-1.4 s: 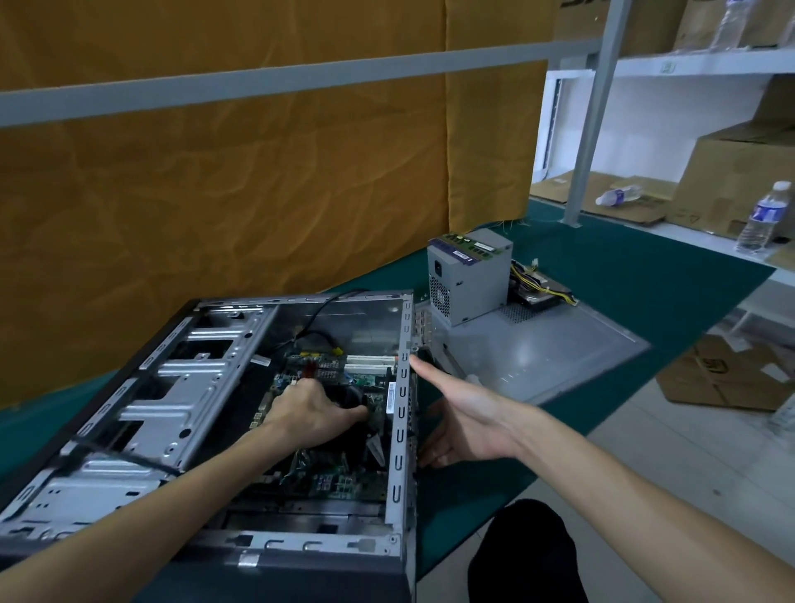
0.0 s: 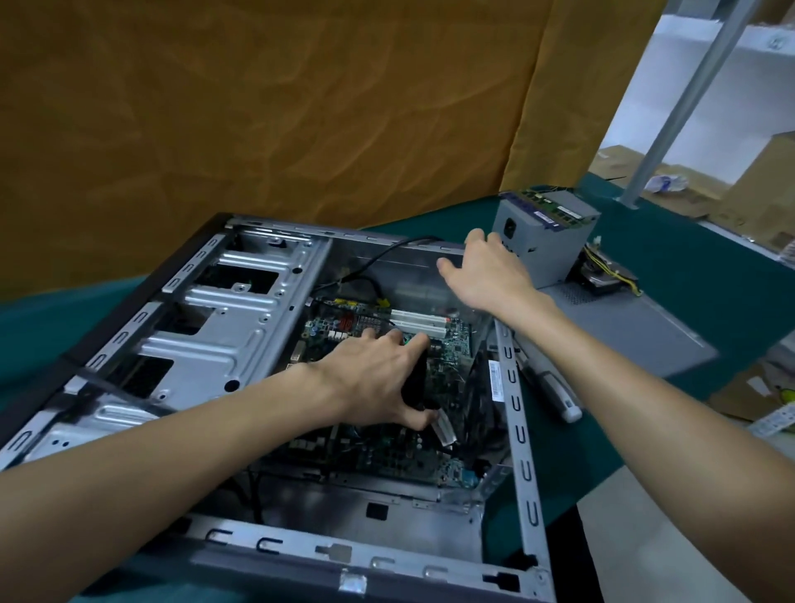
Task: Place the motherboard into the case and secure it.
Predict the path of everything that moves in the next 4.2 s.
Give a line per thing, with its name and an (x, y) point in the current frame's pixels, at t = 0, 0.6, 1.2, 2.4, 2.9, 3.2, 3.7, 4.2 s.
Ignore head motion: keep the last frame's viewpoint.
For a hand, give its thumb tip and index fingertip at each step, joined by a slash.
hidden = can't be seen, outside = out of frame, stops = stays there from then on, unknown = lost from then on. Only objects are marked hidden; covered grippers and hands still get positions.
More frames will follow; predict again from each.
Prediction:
left hand: (432, 420)/(411, 356) (433, 415)/(404, 353) (438, 432)/(412, 361) (393, 433)/(405, 356) (396, 434)/(414, 349) (434, 397)/(377, 341) (434, 382)/(378, 382) (439, 381)/(375, 363)
right hand: (441, 255)/(472, 244) (441, 258)/(471, 246) (442, 260)/(472, 247) (419, 315)/(421, 317) (424, 264)/(418, 273) (474, 232)/(471, 247) (471, 231)/(476, 270) (473, 232)/(475, 269)

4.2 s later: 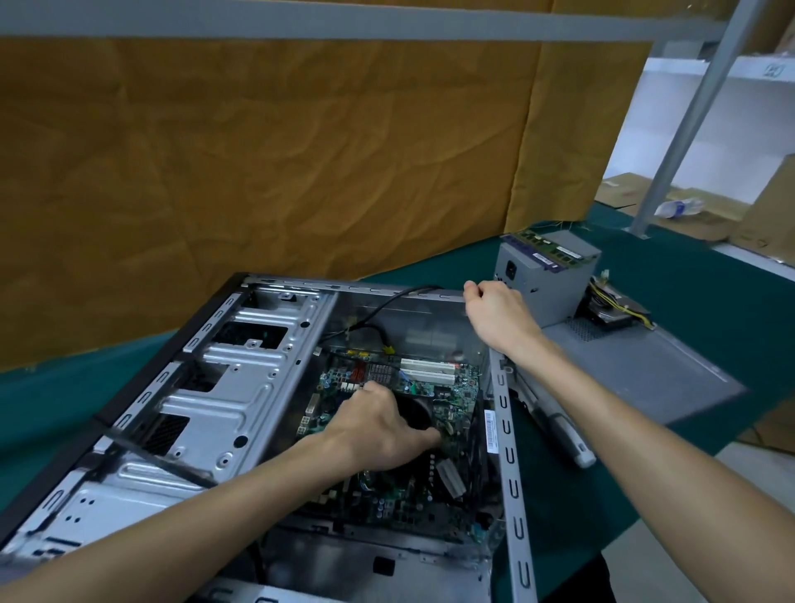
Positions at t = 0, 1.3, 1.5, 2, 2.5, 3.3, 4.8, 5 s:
open metal computer case: (311, 438) (311, 438) (311, 438) (311, 438) (311, 438) (311, 438) (323, 418) (326, 414)
left hand: (441, 427)/(381, 410) (441, 431)/(359, 389) (440, 429)/(365, 401) (437, 433)/(387, 430) (441, 432)/(375, 406) (438, 426)/(379, 430) (315, 333)/(358, 283) (318, 335)/(364, 283)
right hand: (470, 279)/(474, 313) (521, 372)/(506, 401) (509, 485)/(501, 490) (500, 512)/(497, 525) (492, 473)/(481, 489) (509, 491)/(482, 432) (482, 335)/(483, 310) (483, 336)/(483, 336)

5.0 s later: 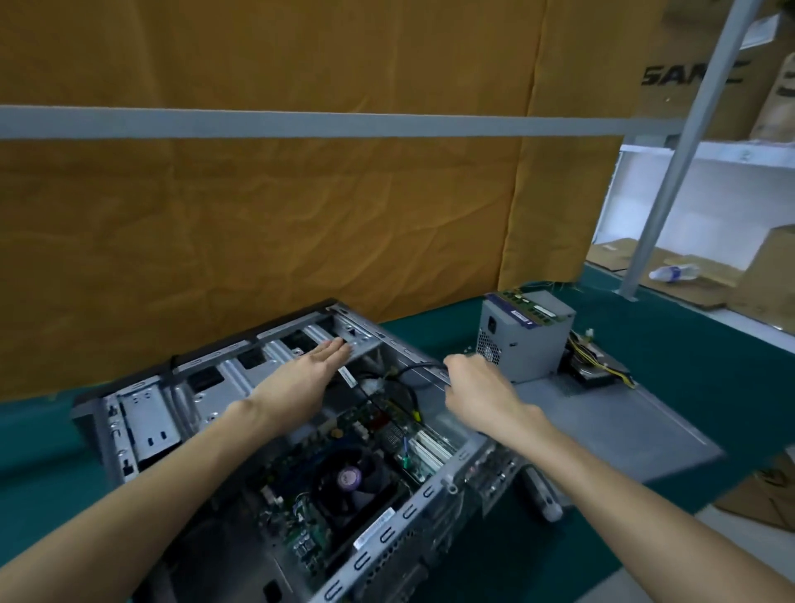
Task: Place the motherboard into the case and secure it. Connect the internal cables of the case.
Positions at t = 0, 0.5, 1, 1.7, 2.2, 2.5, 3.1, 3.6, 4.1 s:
open metal computer case: (304, 450) (326, 438) stops
gray and white screwdriver: (537, 486) (537, 486) (530, 437) (504, 382) (432, 368) (413, 374) (397, 369) (393, 374) (419, 372)
small screw: hidden hidden hidden hidden hidden hidden (363, 300) (350, 302) (358, 317)
left hand: (307, 376)/(352, 331) (383, 368)/(379, 338) (388, 370)/(382, 346) (395, 360)/(390, 339) (407, 315)/(413, 306) (397, 323)/(403, 317) (359, 311)/(362, 306) (348, 297)/(357, 293) (356, 316)/(362, 313)
right hand: (456, 385)/(455, 385) (501, 388)/(514, 406) (508, 408)/(506, 406) (470, 367)/(472, 373) (401, 318)/(398, 326) (396, 320)/(390, 333) (382, 366)/(384, 351) (376, 375)/(393, 366) (412, 396)/(421, 368)

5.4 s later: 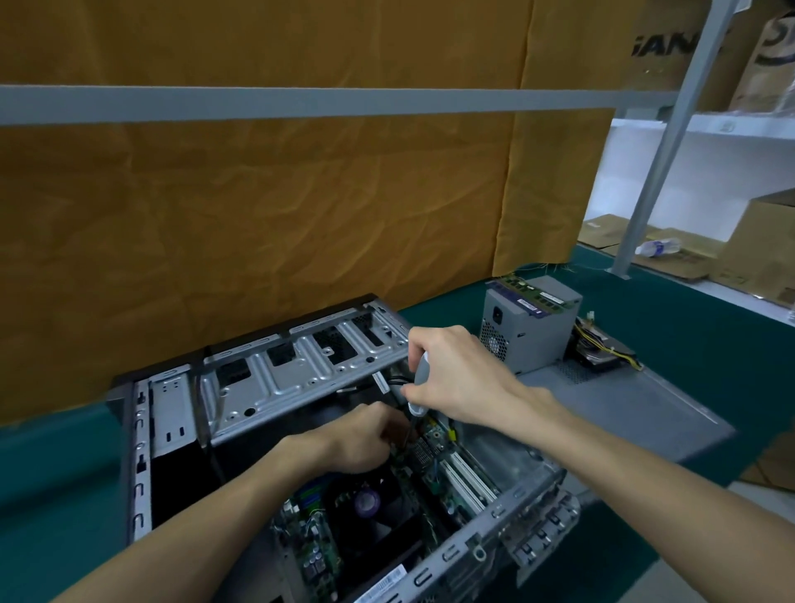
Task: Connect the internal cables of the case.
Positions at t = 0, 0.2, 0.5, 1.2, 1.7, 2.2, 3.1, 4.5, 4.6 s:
gray and white screwdriver: (420, 388) (416, 391) (411, 393) (401, 390) (402, 391) (398, 398) (394, 402) (402, 407) (406, 410)
left hand: (373, 440)/(411, 444) (375, 442)/(401, 453) (390, 441)/(402, 451) (406, 433)/(418, 427) (409, 434)/(413, 435) (407, 436)/(407, 429) (401, 437)/(403, 421) (416, 489)/(368, 485) (417, 500)/(366, 487)
right hand: (402, 387)/(418, 370) (397, 392)/(413, 374) (396, 396)/(412, 375) (394, 389)/(396, 363) (396, 397)/(387, 368) (380, 398)/(379, 364) (389, 396)/(385, 376) (389, 391)/(398, 376) (383, 394)/(405, 377)

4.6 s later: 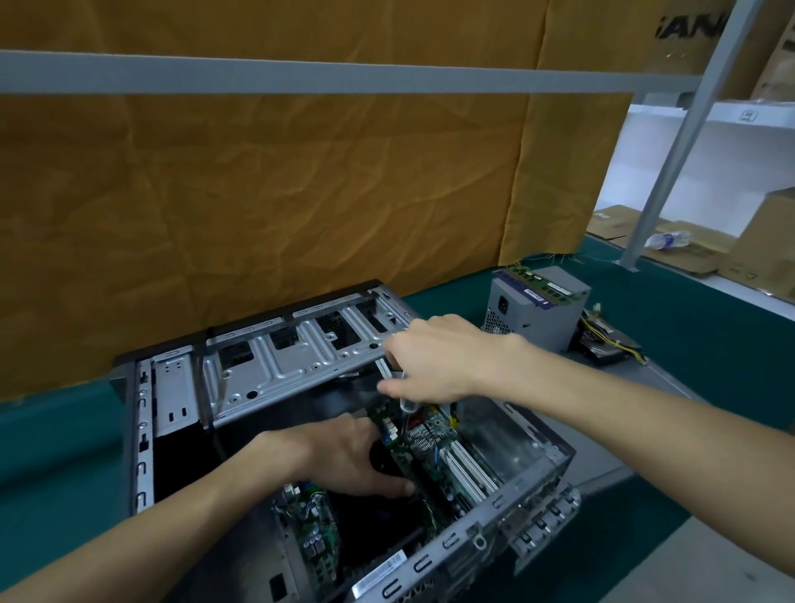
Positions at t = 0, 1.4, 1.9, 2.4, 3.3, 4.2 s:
gray and white screwdriver: (409, 398) (411, 384) (405, 387) (407, 388) (511, 354) (506, 325)
left hand: (418, 486)/(367, 471) (405, 422)/(404, 420) (409, 418)/(398, 434) (407, 423)/(401, 430) (411, 364)/(422, 323) (447, 314)/(454, 302)
right hand: (386, 381)/(408, 365) (396, 389)/(405, 366) (400, 397)/(403, 377) (397, 401)/(408, 380) (496, 357)/(505, 364) (464, 297)/(461, 313)

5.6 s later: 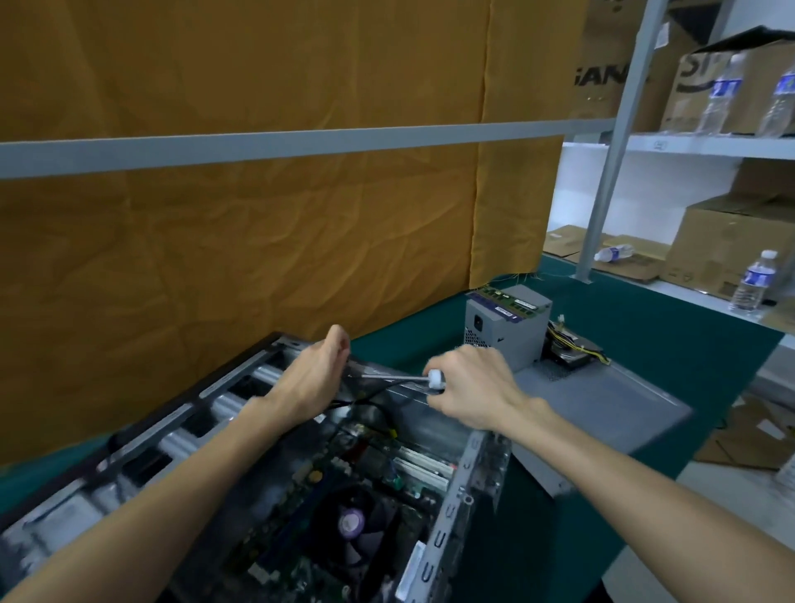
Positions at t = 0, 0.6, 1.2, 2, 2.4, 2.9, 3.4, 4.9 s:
open metal computer case: (292, 497) (299, 520) (315, 520) stops
gray and white screwdriver: (445, 380) (409, 368) (391, 384) (368, 403) (375, 395) (382, 393) (430, 349) (401, 398)
left hand: (349, 346)/(343, 354) (270, 371)/(270, 384) (316, 371)/(314, 372) (278, 345)/(287, 340) (283, 348)/(293, 342) (276, 353)/(288, 350) (387, 435)/(385, 426) (407, 419)/(412, 412)
right hand: (435, 391)/(438, 387) (403, 366)/(410, 366) (361, 393)/(372, 376) (351, 406)/(344, 384) (357, 407)/(355, 374) (365, 392)/(372, 384) (423, 359)/(426, 329) (379, 366)/(383, 339)

